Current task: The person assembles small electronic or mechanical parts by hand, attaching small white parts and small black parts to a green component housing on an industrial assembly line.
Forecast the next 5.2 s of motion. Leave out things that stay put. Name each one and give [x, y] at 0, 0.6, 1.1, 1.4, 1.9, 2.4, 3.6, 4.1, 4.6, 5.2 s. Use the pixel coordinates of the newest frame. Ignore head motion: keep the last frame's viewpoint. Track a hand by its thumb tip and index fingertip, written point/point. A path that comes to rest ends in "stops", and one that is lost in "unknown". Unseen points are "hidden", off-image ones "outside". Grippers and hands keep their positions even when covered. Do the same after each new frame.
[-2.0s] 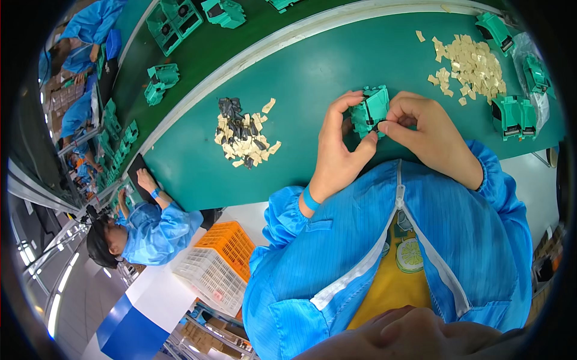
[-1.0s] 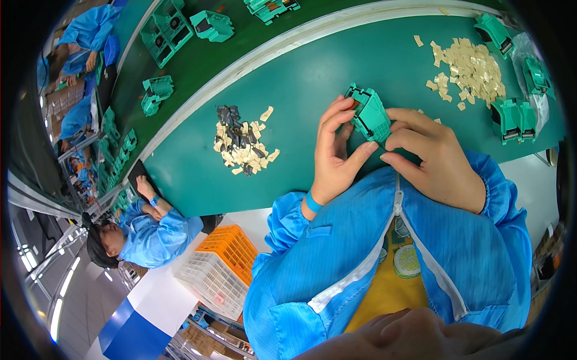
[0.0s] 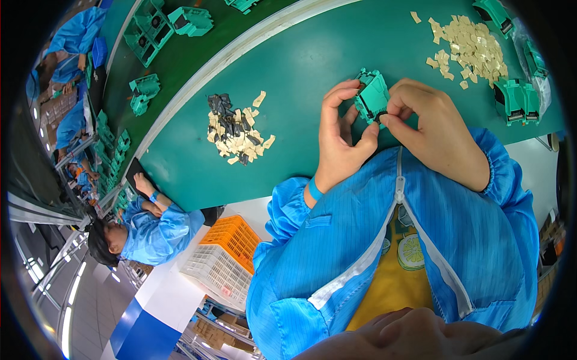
green plastic housing: [371, 95] [373, 96] [375, 98] [374, 97] [372, 95] [373, 97] outside outside stops
green plastic housing: hidden hidden hidden hidden [225, 11] [225, 11] [225, 11] [225, 11] [224, 12] [213, 20]
left hand: [372, 128]/[355, 88] [376, 131]/[358, 87] [382, 132]/[362, 84] [383, 129]/[363, 81] [378, 127]/[359, 81] [377, 128]/[360, 83] outside [246, 10]/[205, 15] [238, 9]/[200, 26] [229, 14]/[198, 32]
right hand: [388, 119]/[397, 114] [388, 122]/[395, 116] [392, 117]/[400, 118] [394, 117]/[401, 120] [390, 112]/[397, 115] [389, 117]/[397, 117] [404, 50]/[403, 46] [413, 1]/outside outside outside

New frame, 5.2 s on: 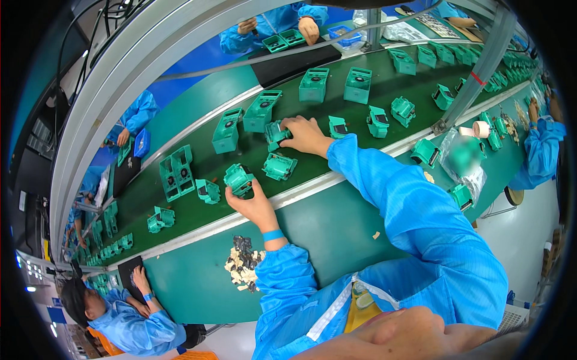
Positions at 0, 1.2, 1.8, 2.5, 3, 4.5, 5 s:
green plastic housing: [239, 179] [441, 216] stops
green plastic housing: [277, 134] [496, 168] hidden hidden [497, 171] stops
green plastic housing: [403, 110] [403, 110] [389, 108] [346, 218] stops
small black tape strip: hidden hidden hidden hidden [326, 231] [388, 202] [401, 200]
left hand: [252, 180]/[229, 186] [435, 237]/[438, 213] [313, 267]/[304, 258] [280, 239]/[274, 239] [329, 240]/[323, 231] [385, 209]/[383, 203] [394, 206]/[395, 203]
right hand: [283, 146]/[284, 130] [484, 161]/[491, 156] [390, 120]/[386, 89] [351, 232]/[345, 197] [330, 231]/[326, 230] [395, 207]/[395, 202] [412, 202]/[410, 200]

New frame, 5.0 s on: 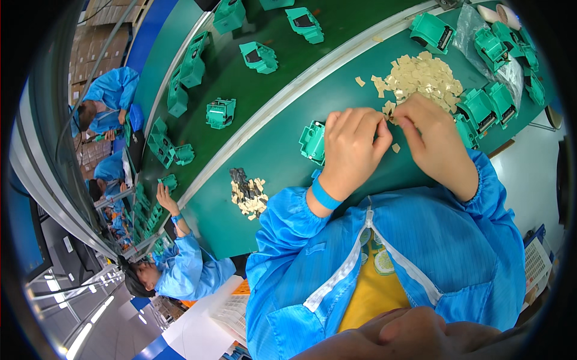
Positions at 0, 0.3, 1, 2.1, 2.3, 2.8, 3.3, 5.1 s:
green plastic housing: [315, 142] [315, 142] [315, 142] [315, 142] [315, 142] [323, 172] [324, 166] [324, 164]
small black tape strip: [389, 117] [390, 118] [392, 120] [344, 161] [358, 131] [342, 143] [356, 166] [351, 164]
left hand: [381, 124]/[381, 120] [388, 110]/[387, 107] [389, 130]/[388, 121] [336, 168]/[334, 162] [331, 158]/[317, 132] [340, 195]/[330, 159] [341, 177]/[329, 152] [340, 175]/[328, 152]
right hand: [405, 120]/[402, 117] [432, 94]/[429, 90] [403, 126]/[405, 122] [346, 156]/[354, 167] [364, 132]/[366, 135] [348, 143]/[350, 141] [356, 167]/[361, 166] [351, 165]/[361, 160]

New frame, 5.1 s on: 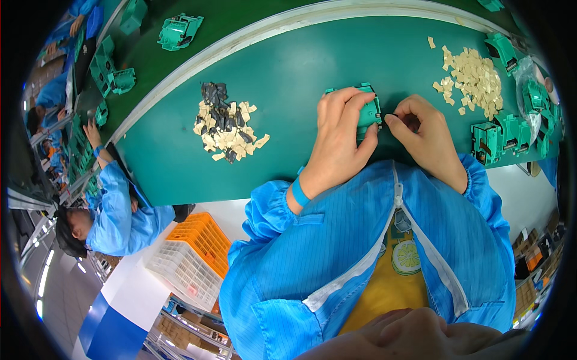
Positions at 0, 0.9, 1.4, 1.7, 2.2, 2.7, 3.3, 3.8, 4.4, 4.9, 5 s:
green plastic housing: [362, 110] [376, 116] [371, 119] [369, 119] [368, 120] [380, 112] outside stops
small black tape strip: [385, 121] [387, 131] [380, 134] [377, 136] [376, 134] [387, 119] hidden hidden hidden hidden hidden
left hand: [369, 129]/[371, 98] [381, 144]/[374, 94] [363, 146]/[365, 103] [359, 144]/[362, 105] [360, 140]/[359, 105] [375, 133]/[371, 85] [270, 119]/[261, 112] [250, 108]/[242, 108] [240, 114]/[238, 107] [227, 117]/[226, 109] [238, 110]/[240, 103]
right hand: [388, 123]/[397, 121] [390, 126]/[395, 130] [385, 136]/[389, 136] [383, 139]/[386, 137] [380, 137]/[388, 134] [393, 109]/[401, 91] outside unknown

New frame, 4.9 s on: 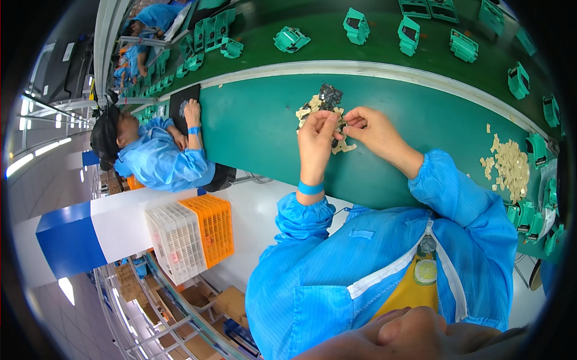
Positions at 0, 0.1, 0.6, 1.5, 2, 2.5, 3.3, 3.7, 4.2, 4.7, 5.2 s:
small black tape strip: [342, 124] [351, 120] [457, 150] [519, 179] [517, 177] [515, 179] [518, 172] [515, 163] [511, 154] [506, 143] hidden
left hand: [334, 117]/[333, 112] [346, 115]/[348, 113] [453, 150]/[453, 145] [497, 162]/[496, 160] [512, 182]/[514, 176] [510, 179]/[512, 176] [516, 176]/[515, 171] [511, 166]/[511, 163] [500, 144]/[506, 141] [493, 140]/[501, 136] [477, 169]/[483, 156]
right hand: [345, 126]/[346, 123] [351, 125]/[351, 124] [453, 159]/[452, 153] [522, 188]/[522, 181] [522, 185]/[526, 182] [516, 187]/[518, 184] [520, 181]/[522, 177] [529, 175]/[530, 174] [522, 151]/[518, 161] [509, 140]/[509, 149] unknown

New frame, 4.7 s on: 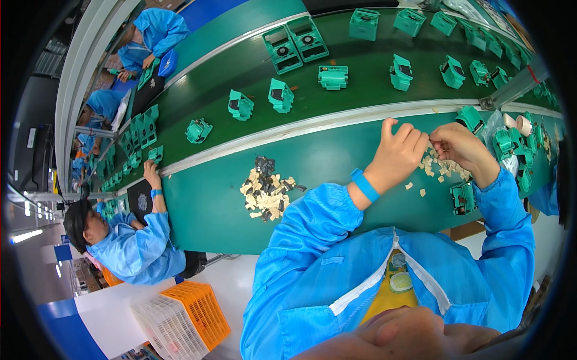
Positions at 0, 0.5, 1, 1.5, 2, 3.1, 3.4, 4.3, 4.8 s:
green plastic housing: [463, 198] [463, 198] [463, 198] [464, 194] [471, 180] [380, 154] [380, 170] [376, 186] [378, 184]
small black tape strip: [429, 139] [461, 61] hidden hidden hidden [391, 124] [391, 120] [402, 192] [400, 194]
left hand: [415, 144]/[421, 137] [409, 178]/[411, 164] [396, 206]/[394, 190] [405, 199]/[405, 184] [382, 189]/[381, 179] [377, 195]/[366, 161] [378, 195]/[371, 157] [386, 209]/[385, 175] [383, 203]/[385, 173]
right hand: [432, 134]/[435, 142] [452, 81]/[462, 66] [480, 174]/[496, 126] [462, 203]/[487, 167] [466, 185]/[491, 153] [394, 152]/[394, 130] [390, 151]/[391, 128] [401, 193]/[406, 194] [397, 199]/[404, 196]

